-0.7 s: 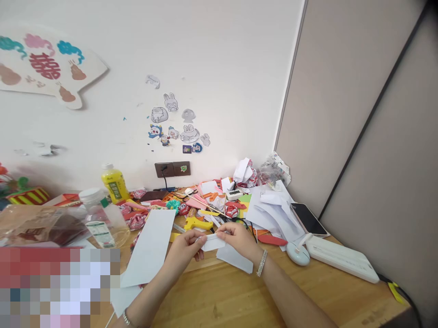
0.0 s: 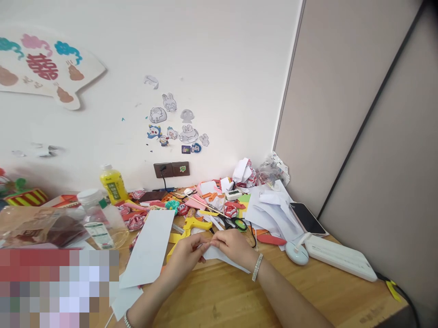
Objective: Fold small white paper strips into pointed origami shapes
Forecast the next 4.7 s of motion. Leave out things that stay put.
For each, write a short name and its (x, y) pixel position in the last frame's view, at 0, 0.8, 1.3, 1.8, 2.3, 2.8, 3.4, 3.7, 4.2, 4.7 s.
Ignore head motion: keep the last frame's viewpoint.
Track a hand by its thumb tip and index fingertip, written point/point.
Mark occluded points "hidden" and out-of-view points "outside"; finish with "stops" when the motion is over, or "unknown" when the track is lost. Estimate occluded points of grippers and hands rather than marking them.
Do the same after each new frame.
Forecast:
small white paper strip: (211, 251) (210, 244) (210, 246) (210, 234) (210, 234) (209, 236) (209, 243) stops
left hand: (212, 243)/(210, 249) (207, 239)/(201, 248) (210, 239)/(204, 246) (204, 233)/(202, 232) (204, 234)/(203, 230) (202, 232)/(204, 233) (208, 237)/(206, 243) (208, 237)/(206, 244) stops
right hand: (210, 243)/(210, 247) (222, 232)/(223, 241) (211, 239)/(210, 231) (214, 237)/(212, 237) (218, 231)/(212, 231) (217, 230)/(212, 232) (212, 240)/(208, 243) (211, 241)/(208, 244) (213, 242)/(208, 246) (217, 240)/(207, 243)

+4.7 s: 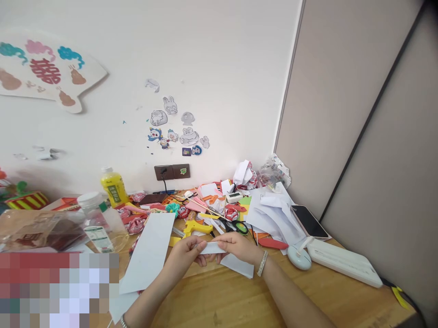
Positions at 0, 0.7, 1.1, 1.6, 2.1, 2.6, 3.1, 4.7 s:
small white paper strip: (213, 248) (211, 245) (209, 245) (204, 242) (199, 249) (196, 245) (199, 242) (212, 225)
clear plastic bottle with green and white label: (97, 227) (97, 227) (97, 227) (97, 227) (97, 227) (97, 227) (97, 227) (105, 206)
left hand: (211, 241)/(207, 251) (210, 243)/(208, 242) (210, 241)/(207, 238) (203, 235)/(200, 248) (195, 230)/(195, 242) (188, 228)/(191, 244) (199, 236)/(198, 261) (135, 198)/(117, 198)
right hand: (218, 244)/(209, 246) (215, 245)/(212, 241) (213, 247)/(213, 242) (207, 247)/(208, 258) (204, 256)/(211, 274) (205, 250)/(209, 272) (205, 248)/(207, 268) (209, 253)/(206, 230)

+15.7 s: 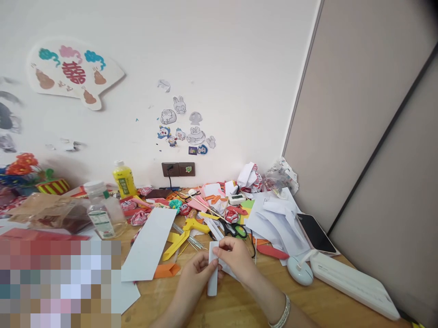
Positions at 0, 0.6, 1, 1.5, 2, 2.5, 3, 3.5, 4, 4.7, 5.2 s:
small white paper strip: (213, 269) (213, 272) (214, 276) (216, 268) (218, 260) (218, 258) (203, 241) (209, 240) (209, 241) (208, 246) (203, 252)
left hand: (221, 257)/(218, 264) (216, 253)/(219, 270) (220, 256)/(219, 272) (221, 258)/(214, 273) (223, 261)/(222, 277) (221, 260)/(224, 275) (208, 245)/(209, 258) (215, 249)/(213, 261) (214, 250)/(208, 267) (213, 251)/(207, 270) (207, 246)/(203, 265)
right hand: (215, 249)/(216, 252) (214, 249)/(216, 253) (213, 249)/(213, 254) (218, 240)/(219, 248) (220, 235)/(220, 243) (217, 241)/(220, 248) (208, 259)/(211, 261) (212, 255)/(216, 264) (210, 254)/(215, 260) (209, 262)/(213, 266) (205, 271)/(212, 272)

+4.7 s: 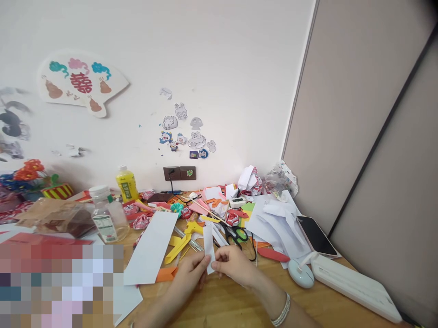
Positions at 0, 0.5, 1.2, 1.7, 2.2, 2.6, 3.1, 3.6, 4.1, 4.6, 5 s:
small white paper strip: (209, 249) (205, 255) (201, 265) (201, 265) (201, 263) (202, 260) (202, 269) (200, 278) (206, 267) (204, 273) (202, 280)
left hand: (214, 254)/(208, 273) (208, 249)/(204, 268) (197, 239)/(191, 259) (197, 239)/(192, 258) (194, 239)/(193, 255) (195, 237)/(193, 254) (200, 245)/(204, 252) (211, 251)/(211, 260) (217, 257)/(215, 262) (212, 251)/(209, 263) (212, 254)/(213, 262)
right hand: (211, 266)/(215, 269) (206, 274)/(213, 275) (206, 282)/(210, 283) (207, 279)/(210, 282) (204, 276)/(208, 284) (207, 271)/(212, 281) (204, 266)/(214, 280) (208, 255)/(217, 270) (214, 244)/(213, 255) (210, 254)/(214, 255) (211, 263)/(211, 261)

